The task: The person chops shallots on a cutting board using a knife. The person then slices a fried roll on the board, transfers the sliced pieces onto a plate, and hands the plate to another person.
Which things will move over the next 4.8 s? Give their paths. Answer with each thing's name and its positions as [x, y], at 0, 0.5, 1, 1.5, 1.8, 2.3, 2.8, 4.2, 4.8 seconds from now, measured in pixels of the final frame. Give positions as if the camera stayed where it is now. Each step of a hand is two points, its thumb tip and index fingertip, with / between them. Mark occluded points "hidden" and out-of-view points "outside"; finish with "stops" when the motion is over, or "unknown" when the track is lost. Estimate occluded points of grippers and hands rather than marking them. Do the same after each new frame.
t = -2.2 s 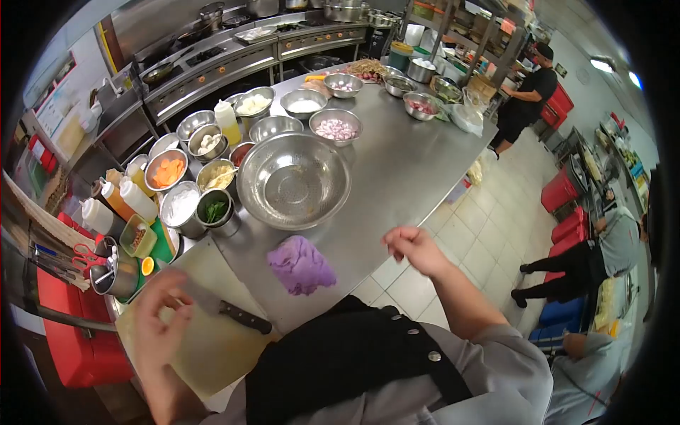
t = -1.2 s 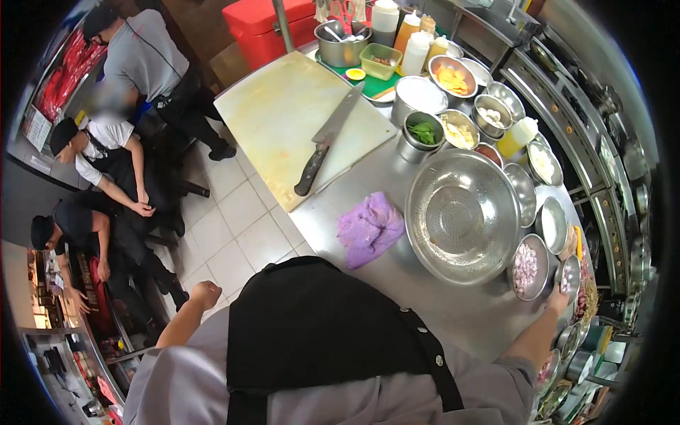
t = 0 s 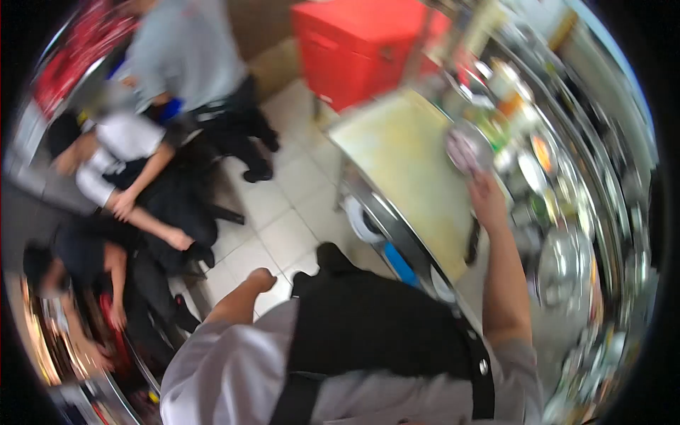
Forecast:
black-handled chef's knife: [474, 234] [480, 208] [460, 237] [449, 262] [451, 269] [451, 274] [451, 273] [453, 251] [454, 245]
peeled purple shallot: hidden hidden hidden [473, 162] [489, 167] [458, 206] [451, 212] stops
left hand: [275, 281]/[266, 280] [337, 171]/[334, 172] [464, 151]/[463, 145] [469, 163]/[467, 155] [484, 171]/[485, 166] [452, 209]/[462, 203] [448, 212]/[454, 207] stops
right hand: [471, 184]/[477, 175] [470, 232]/[486, 217] [448, 263]/[451, 260] [432, 291]/[437, 286] [435, 303]/[439, 296] [433, 306]/[436, 302] [433, 304]/[437, 302] [445, 298]/[454, 294] [446, 293]/[455, 289]

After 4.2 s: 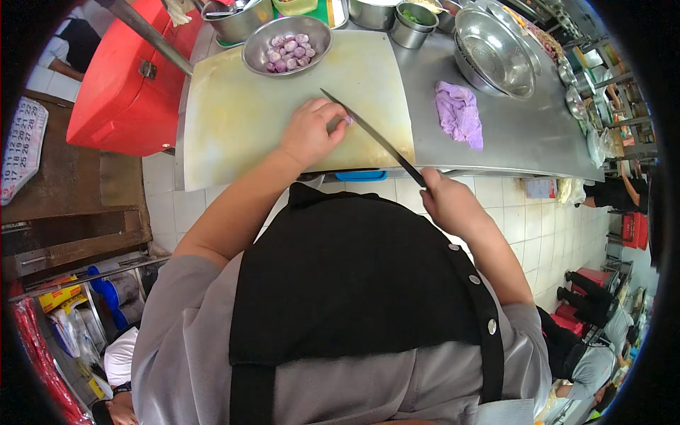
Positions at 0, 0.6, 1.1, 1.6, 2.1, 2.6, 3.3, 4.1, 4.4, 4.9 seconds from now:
black-handled chef's knife: [385, 143] [379, 139] [378, 144] [374, 140] [385, 141] [384, 143] [377, 142] [371, 137] stops
right hand: [424, 193]/[428, 182] [421, 190]/[425, 179] [416, 192]/[420, 182] [414, 189]/[418, 179] [416, 190]/[421, 182] [423, 196]/[429, 187] [419, 192]/[424, 183] [412, 186]/[418, 179] [414, 186]/[420, 177] [408, 188]/[414, 180]

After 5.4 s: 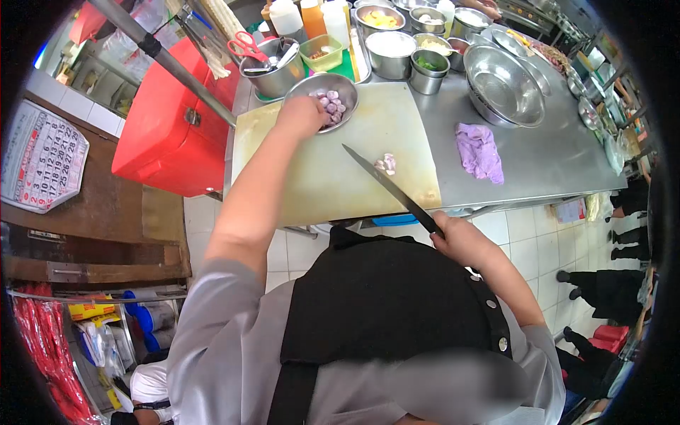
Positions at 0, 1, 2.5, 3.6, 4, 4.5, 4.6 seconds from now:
peeled purple shallot: hidden [343, 119] [348, 155] [370, 167] [378, 171] stops
peeled purple shallot: hidden [338, 123] [343, 159] stops
left hand: [323, 117]/[319, 116] [339, 133]/[336, 120] [352, 161]/[345, 153] [367, 165]/[363, 166] [375, 173]/[374, 168] stops

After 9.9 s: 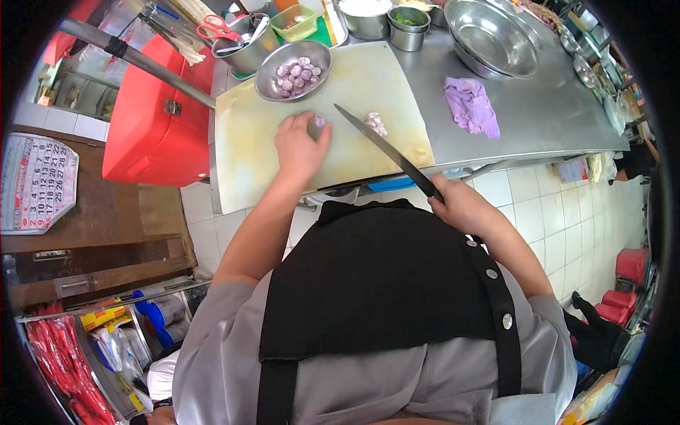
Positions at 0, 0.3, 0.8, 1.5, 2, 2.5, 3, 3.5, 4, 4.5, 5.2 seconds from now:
black-handled chef's knife: [392, 153] [394, 154] [394, 149] [391, 150] [386, 151] [386, 146] [390, 151] [388, 150] [390, 147] [386, 149] [378, 145]
peeled purple shallot: [319, 121] [338, 125] [356, 134] [358, 135] [360, 135] stops
left hand: [323, 126]/[312, 118] [342, 131]/[337, 123] [351, 139]/[351, 130] [351, 139]/[351, 133] unknown
right hand: [433, 202]/[436, 192] [433, 202]/[439, 193] [433, 195]/[438, 187] [442, 194]/[440, 183] [430, 193]/[430, 187] [434, 197]/[429, 187] [423, 195]/[425, 184] [421, 197]/[423, 184] [432, 195]/[422, 177] [433, 189]/[434, 179] [428, 189]/[427, 178]

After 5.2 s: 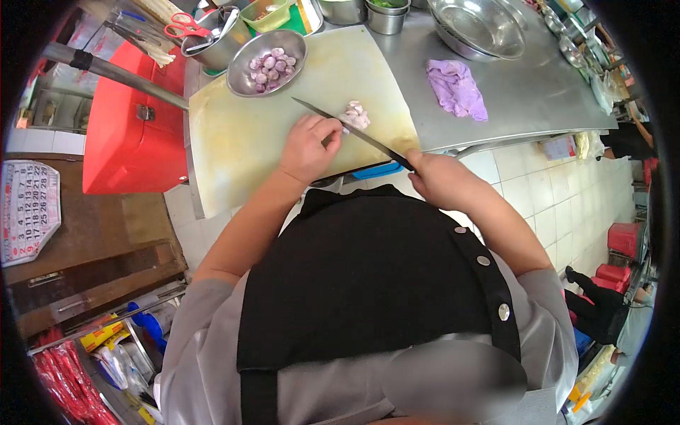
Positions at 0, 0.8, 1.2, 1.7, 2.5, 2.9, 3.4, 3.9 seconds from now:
black-handled chef's knife: [361, 135] [365, 136] [370, 139] [365, 139] [362, 148] [366, 151] [373, 140] [370, 138]
peeled purple shallot: hidden hidden hidden hidden hidden hidden [319, 118] [330, 127]
left hand: [336, 133]/[337, 128] [336, 133]/[337, 130] [337, 132]/[337, 129] [336, 133]/[336, 130] [257, 72]/[254, 70] [262, 78]/[257, 74] [318, 124]/[317, 109] [327, 137]/[327, 126]
right hand: [417, 177]/[415, 166] [417, 180]/[419, 168] [422, 181]/[422, 170] [416, 181]/[416, 169] [414, 189]/[417, 180] [417, 194]/[419, 182] [419, 186]/[421, 176] [418, 185]/[421, 175]

